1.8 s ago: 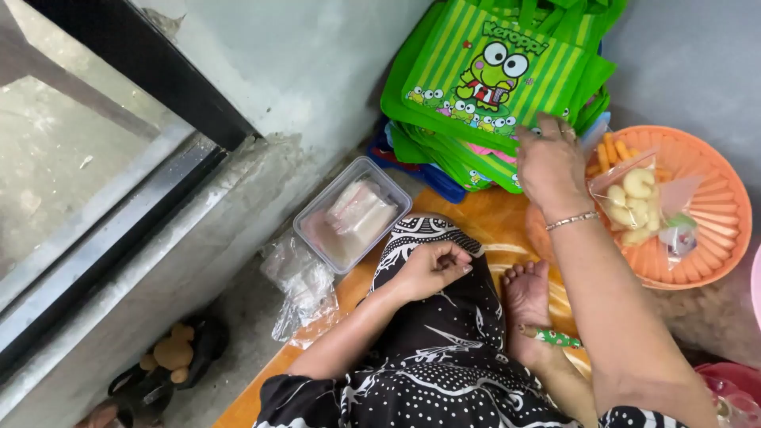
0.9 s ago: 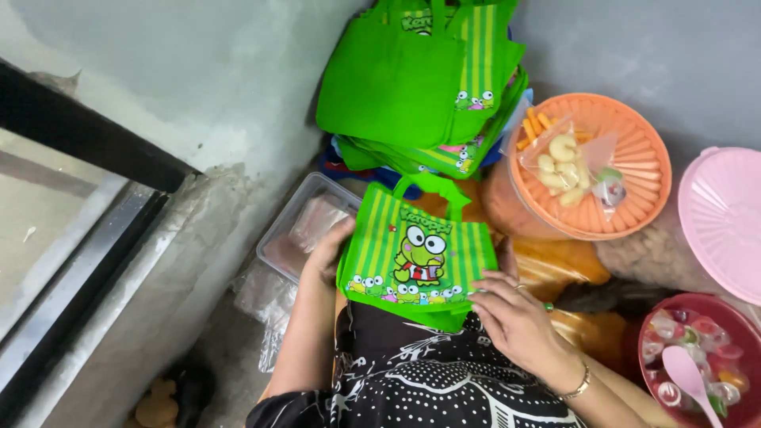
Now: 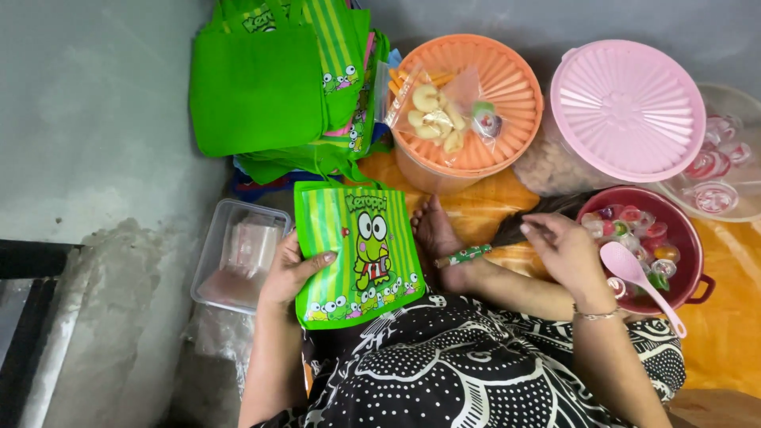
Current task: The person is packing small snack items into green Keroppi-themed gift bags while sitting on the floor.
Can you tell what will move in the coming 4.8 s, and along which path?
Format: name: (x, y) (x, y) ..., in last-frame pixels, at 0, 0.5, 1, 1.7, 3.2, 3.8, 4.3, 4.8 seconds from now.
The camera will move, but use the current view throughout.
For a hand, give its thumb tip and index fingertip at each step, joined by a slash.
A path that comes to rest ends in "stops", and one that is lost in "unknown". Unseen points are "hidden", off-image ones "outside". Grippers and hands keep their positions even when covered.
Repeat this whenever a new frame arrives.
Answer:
green striped Keroppi gift bag: (359, 253) (402, 284) (518, 243) (504, 253) (485, 254) (467, 300) (484, 360) (523, 356)
dark feather duster with green handle: (518, 228) (518, 228) hidden hidden (605, 322) outside outside (758, 240)
left hand: (340, 255)/(331, 235) (416, 305)/(414, 281) (333, 203)/(343, 207) (457, 249)/(443, 196) (406, 260)/(427, 243) (419, 289)/(427, 286) (437, 349)/(447, 343) (487, 368)/(499, 355)
right hand: (524, 229)/(521, 218) (441, 233)/(436, 232) (685, 244)/(693, 224) (569, 194)/(567, 188) (613, 374)/(599, 376) outside (697, 301)/(708, 323) (678, 299)/(680, 289)

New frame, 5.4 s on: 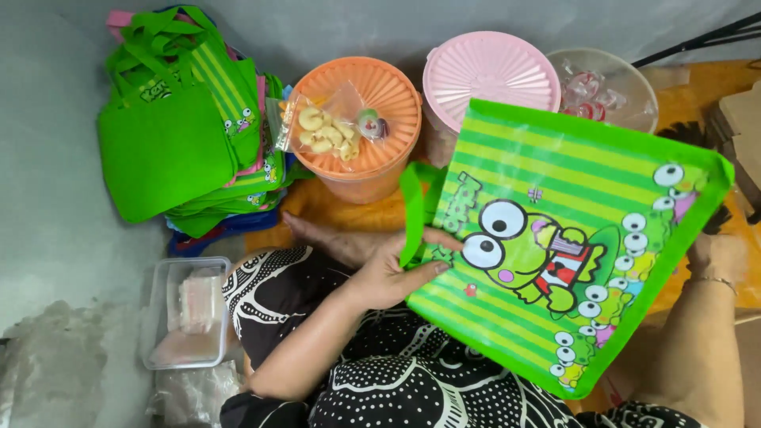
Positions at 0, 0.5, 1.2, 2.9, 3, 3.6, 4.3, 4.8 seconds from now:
green striped Keroppi gift bag: (556, 244) (489, 251) (498, 237) (598, 188) (555, 292) (527, 261) (519, 259) (510, 251)
dark feather duster with green handle: (713, 216) (525, 242) (581, 237) outside (554, 156) (484, 217) (621, 260) (614, 271)
left hand: (444, 264)/(453, 241) (453, 246)/(437, 222) (452, 247)/(445, 215) (544, 259)/(559, 249) (507, 277)/(514, 275) (475, 227)/(477, 211) (466, 222)/(457, 217) (453, 214)/(442, 213)
right hand: (690, 232)/(697, 253) (588, 331)/(598, 344) (601, 324)/(598, 330) (673, 276)/(682, 251) (576, 292)/(578, 268) (511, 308)/(508, 299) (619, 330)/(627, 317) (612, 340)/(614, 328)

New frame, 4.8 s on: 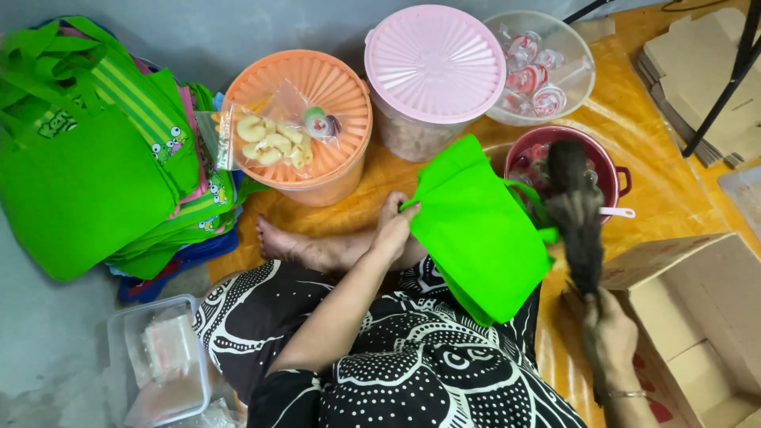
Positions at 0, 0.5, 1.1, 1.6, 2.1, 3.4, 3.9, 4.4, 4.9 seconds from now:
green striped Keroppi gift bag: (480, 231) (483, 240) (475, 238) (476, 250) (502, 238) (529, 239) (477, 242) (472, 247) (469, 246)
dark feather duster with green handle: (579, 232) (598, 255) (552, 227) (510, 228) (471, 252) (700, 189) (593, 231) (599, 229) (557, 220)
left hand: (418, 203)/(407, 205) (435, 279)/(420, 241) (431, 237)/(420, 241) (447, 242)/(437, 230) (442, 264)/(437, 251) (520, 290)/(528, 300) (409, 281)/(440, 268) (438, 282)/(450, 272) (451, 303)/(459, 265)
right hand: (587, 299)/(587, 286) (607, 318)/(609, 307) (563, 303)/(564, 306) (545, 319)/(547, 312) (540, 328)/(547, 328) (689, 292)/(670, 321) (608, 293)/(610, 303) (610, 290)/(613, 299) (581, 297)/(582, 284)

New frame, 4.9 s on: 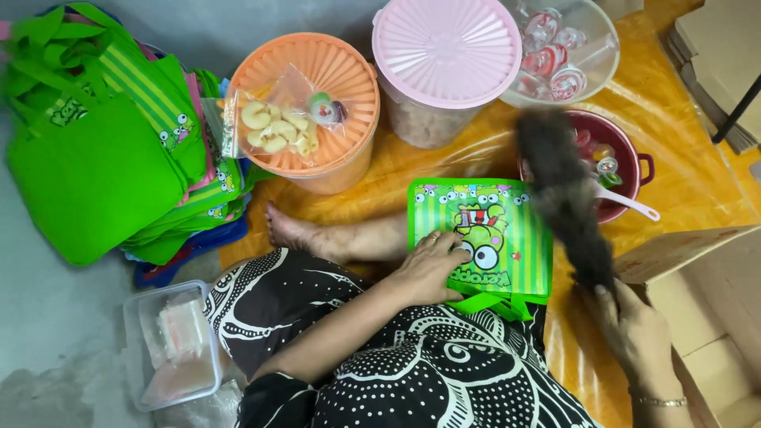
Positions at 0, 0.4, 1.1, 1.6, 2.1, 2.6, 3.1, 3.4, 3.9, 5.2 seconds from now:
green striped Keroppi gift bag: (480, 240) (478, 241) (448, 211) (449, 233) (441, 241) (465, 196) (454, 206) (433, 184) (559, 175) (425, 176)
dark feather duster with green handle: (574, 214) (590, 223) (579, 187) (525, 147) (455, 121) (604, 111) (666, 161) (543, 256) hidden (522, 233)
left hand: (461, 298)/(469, 259) (467, 281)/(470, 268) (434, 217)/(448, 201) (452, 218)/(449, 211) (451, 218)/(450, 214) (385, 188)/(382, 189) (399, 178)/(397, 155) (444, 215)/(454, 173) (552, 325)/(591, 288) (407, 226)/(389, 180)
right hand: (597, 295)/(600, 281) (609, 299)/(608, 288) (602, 296)/(598, 288) (526, 241)/(534, 239) (457, 224)/(464, 218) (548, 209)/(554, 203) (706, 286)/(692, 300) (595, 294)/(600, 291) (551, 296)/(566, 311) (533, 275)/(530, 267)

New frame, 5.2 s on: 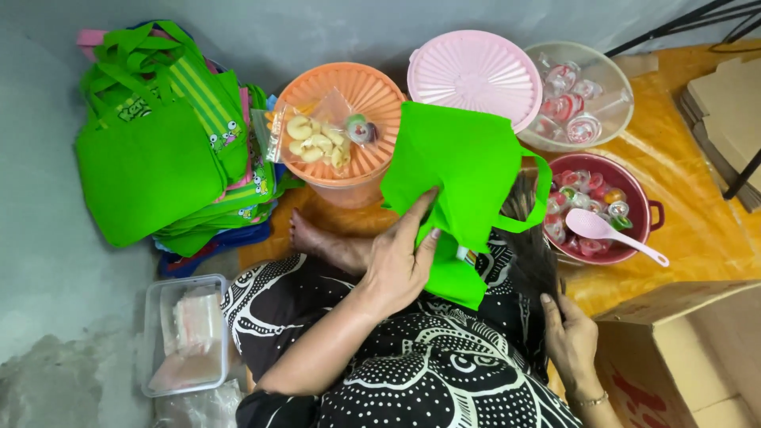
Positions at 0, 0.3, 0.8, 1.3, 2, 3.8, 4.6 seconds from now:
green striped Keroppi gift bag: (454, 190) (442, 200) (406, 261) (447, 213) (417, 261) (391, 202) (349, 237)
dark feather duster with green handle: (535, 262) (514, 262) (477, 286) (541, 262) (502, 292) (698, 211) (491, 195)
left hand: (434, 233)/(421, 191) (423, 264)/(440, 246) (374, 192)/(381, 174) (419, 287)/(404, 279) (371, 212)/(365, 212) (341, 217)/(341, 212) (292, 245)/(292, 223)
right hand: (544, 303)/(541, 296) (527, 289)/(528, 305) (518, 301)/(521, 295) (536, 289)/(537, 304) (515, 306)/(520, 306) (687, 297)/(675, 337) (548, 291)/(550, 289)

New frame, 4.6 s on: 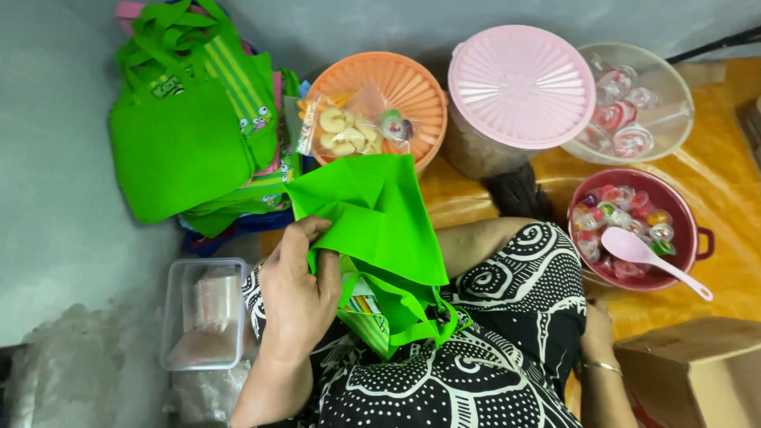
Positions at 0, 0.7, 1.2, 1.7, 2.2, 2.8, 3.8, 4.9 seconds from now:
green striped Keroppi gift bag: (378, 244) (368, 249) (435, 222) (490, 246) (459, 227) (441, 220) (442, 233) (425, 234)
dark feather duster with green handle: (523, 200) (504, 200) stops
left hand: (319, 248)/(321, 225) (316, 243)/(312, 223) (321, 226)/(319, 197) (411, 205)/(416, 193) (383, 227)/(402, 191) (362, 225)/(376, 213) (423, 266)/(423, 215) (380, 286)/(364, 277)
right hand: (575, 306)/(576, 304) (448, 289)/(446, 249) (544, 232)/(536, 210) (566, 218)/(568, 226) (521, 196)/(529, 209) (453, 241)/(449, 228) (461, 281)/(464, 250) (521, 319)/(511, 305)

